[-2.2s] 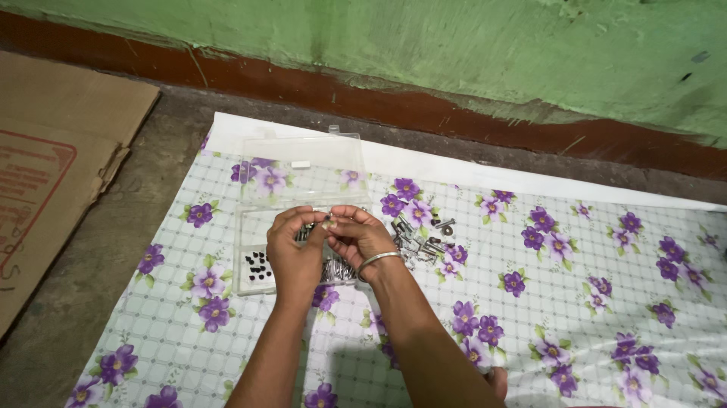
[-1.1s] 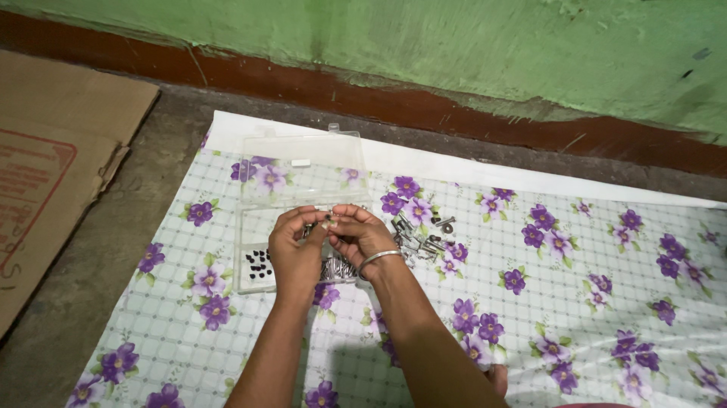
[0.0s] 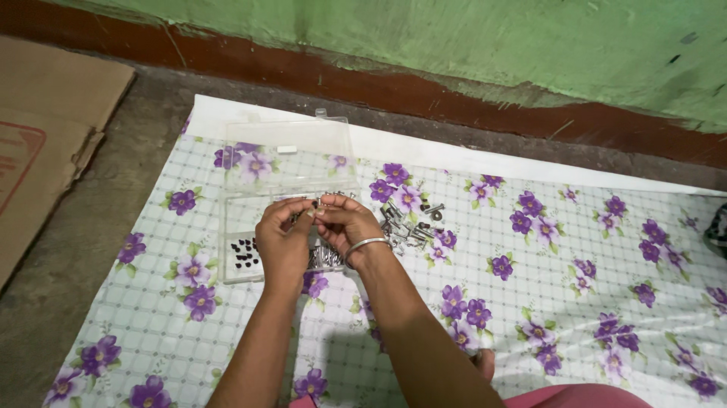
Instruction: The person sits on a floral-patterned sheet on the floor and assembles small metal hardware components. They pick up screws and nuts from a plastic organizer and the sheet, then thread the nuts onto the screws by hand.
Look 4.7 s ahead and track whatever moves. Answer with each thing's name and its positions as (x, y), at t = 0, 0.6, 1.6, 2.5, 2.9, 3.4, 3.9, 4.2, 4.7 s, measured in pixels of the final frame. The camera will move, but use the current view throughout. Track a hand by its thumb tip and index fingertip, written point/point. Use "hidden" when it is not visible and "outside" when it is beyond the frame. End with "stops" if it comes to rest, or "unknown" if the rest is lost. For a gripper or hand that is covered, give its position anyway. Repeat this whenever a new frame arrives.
silver screw: (317, 206) (281, 233) hidden hidden hidden hidden hidden hidden hidden
silver screw: hidden hidden hidden hidden hidden hidden (321, 188) (309, 193) (304, 199)
small metal nut: hidden hidden hidden hidden hidden hidden (317, 201) (308, 204) (301, 203)
left hand: (309, 213)/(311, 204) (247, 238)/(258, 228) (242, 250)/(235, 251) (311, 222)/(309, 217) (373, 219)/(379, 212) (375, 212)/(379, 205) (314, 201)/(314, 196) (303, 205)/(303, 201) (299, 203)/(306, 202)
right hand: (323, 211)/(325, 200) (289, 232)/(283, 229) (263, 260)/(245, 243) (322, 207)/(320, 204) (401, 207)/(400, 203) (397, 208)/(397, 208) (326, 197)/(323, 195) (312, 202)/(312, 199) (312, 207)/(310, 199)

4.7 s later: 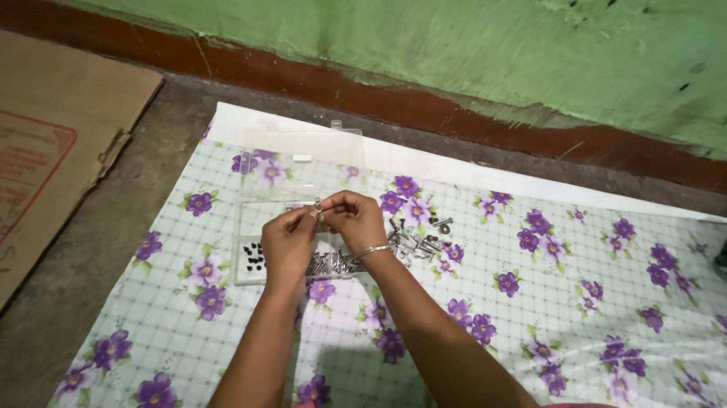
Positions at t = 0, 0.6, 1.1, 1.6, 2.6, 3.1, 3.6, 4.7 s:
left hand: (313, 212)/(320, 210) (315, 215)/(320, 209) (316, 218)/(323, 209) (315, 219)/(322, 210) (312, 217)/(319, 213) (312, 222)/(311, 218) (306, 213)/(307, 198) (313, 209)/(311, 199)

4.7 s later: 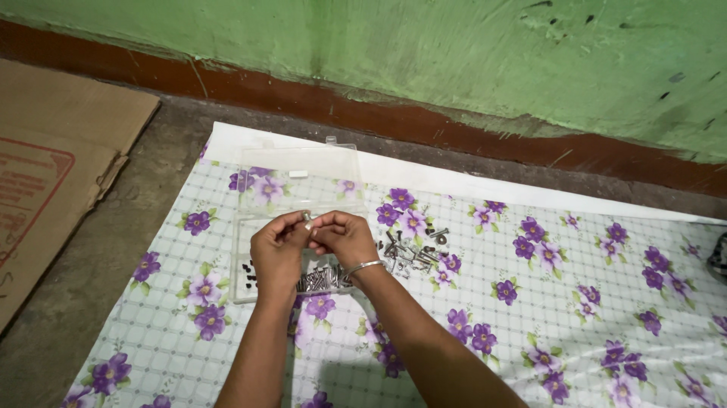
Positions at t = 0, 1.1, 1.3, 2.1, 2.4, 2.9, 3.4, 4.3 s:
silver screw: hidden hidden hidden hidden hidden hidden (362, 231) (320, 231)
left hand: (308, 225)/(306, 215) (262, 254)/(267, 248) (264, 249)/(269, 247) (299, 243)/(296, 233) (369, 255)/(364, 242) (400, 266)/(403, 254) (364, 261)/(356, 248) (310, 238)/(308, 228)
right hand: (315, 231)/(313, 227) (279, 233)/(275, 235) (277, 233)/(272, 235) (310, 233)/(305, 227) (382, 238)/(378, 231) (418, 257)/(414, 255) (371, 234)/(369, 228) (316, 237)/(313, 226)

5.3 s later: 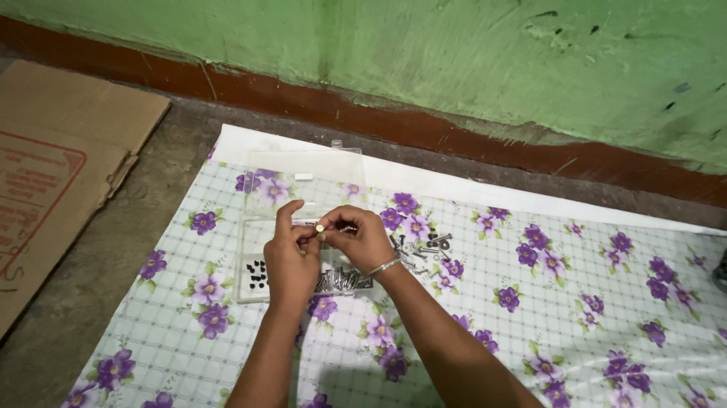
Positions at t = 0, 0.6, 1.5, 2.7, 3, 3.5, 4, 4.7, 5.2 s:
silver screw: (321, 229) (326, 227) (320, 226) (321, 222) (321, 223) (318, 219) (274, 236) hidden hidden
left hand: (315, 238)/(301, 203) (315, 234)/(301, 203) (317, 230)/(300, 198) (311, 231)/(306, 206) (316, 232)/(304, 200) (307, 233)/(295, 199) (255, 254)/(262, 240) (265, 254)/(267, 248) (333, 244)/(328, 226)
right hand: (324, 236)/(322, 227) (331, 231)/(331, 221) (328, 227)/(319, 219) (322, 228)/(318, 216) (321, 231)/(322, 223) (318, 223)/(317, 214) (273, 232)/(278, 225) (277, 239)/(275, 239) (344, 225)/(340, 220)

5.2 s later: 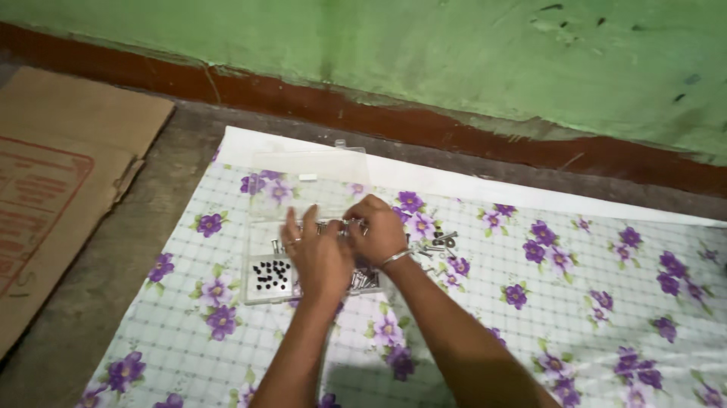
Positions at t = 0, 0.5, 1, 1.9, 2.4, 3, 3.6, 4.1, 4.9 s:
silver screw: hidden hidden (396, 222) (337, 226) (336, 224) (337, 225) (330, 225) (333, 226) (336, 220)
left hand: (342, 241)/(337, 223) (408, 250)/(413, 247) (393, 227)/(390, 216) (339, 231)/(332, 226) (335, 229)/(330, 226) (336, 230)/(331, 225) (331, 228)/(325, 222) (335, 229)/(332, 222) (326, 230)/(326, 222)
right hand: (353, 222)/(348, 218) (436, 247)/(429, 244) (401, 227)/(400, 220) (346, 235)/(343, 227) (342, 233)/(343, 229) (342, 234)/(342, 229) (340, 235)/(337, 227) (338, 233)/(334, 227) (342, 222)/(337, 210)

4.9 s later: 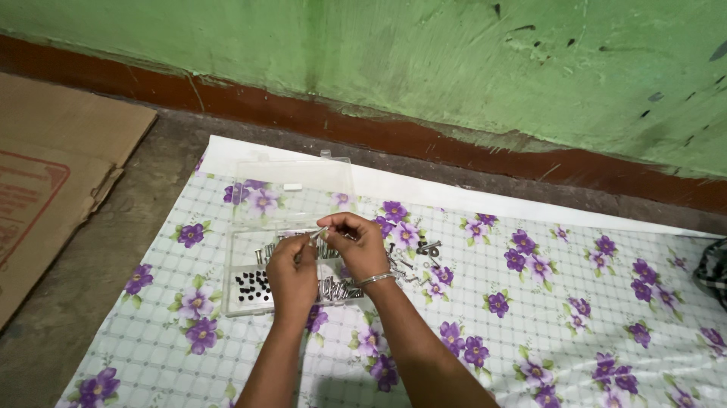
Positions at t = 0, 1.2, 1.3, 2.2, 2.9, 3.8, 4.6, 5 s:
silver screw: (319, 233) (320, 233) (321, 234) (326, 235) (327, 234) (329, 233) (308, 229) (271, 233)
small metal nut: (312, 238) (318, 237) (319, 237) (324, 238) (325, 238) (328, 236) (306, 232) (271, 234)
left hand: (308, 244)/(309, 236) (318, 240)/(314, 230) (320, 239)/(316, 231) (325, 239)/(325, 228) (325, 240)/(326, 228) (327, 238)/(326, 230) (303, 235)/(301, 229) (246, 241)/(247, 218)
right hand: (325, 237)/(320, 224) (324, 243)/(319, 234) (325, 241)/(319, 233) (326, 242)/(328, 240) (329, 240)/(332, 239) (330, 238)/(334, 237) (313, 241)/(310, 220) (273, 233)/(273, 224)

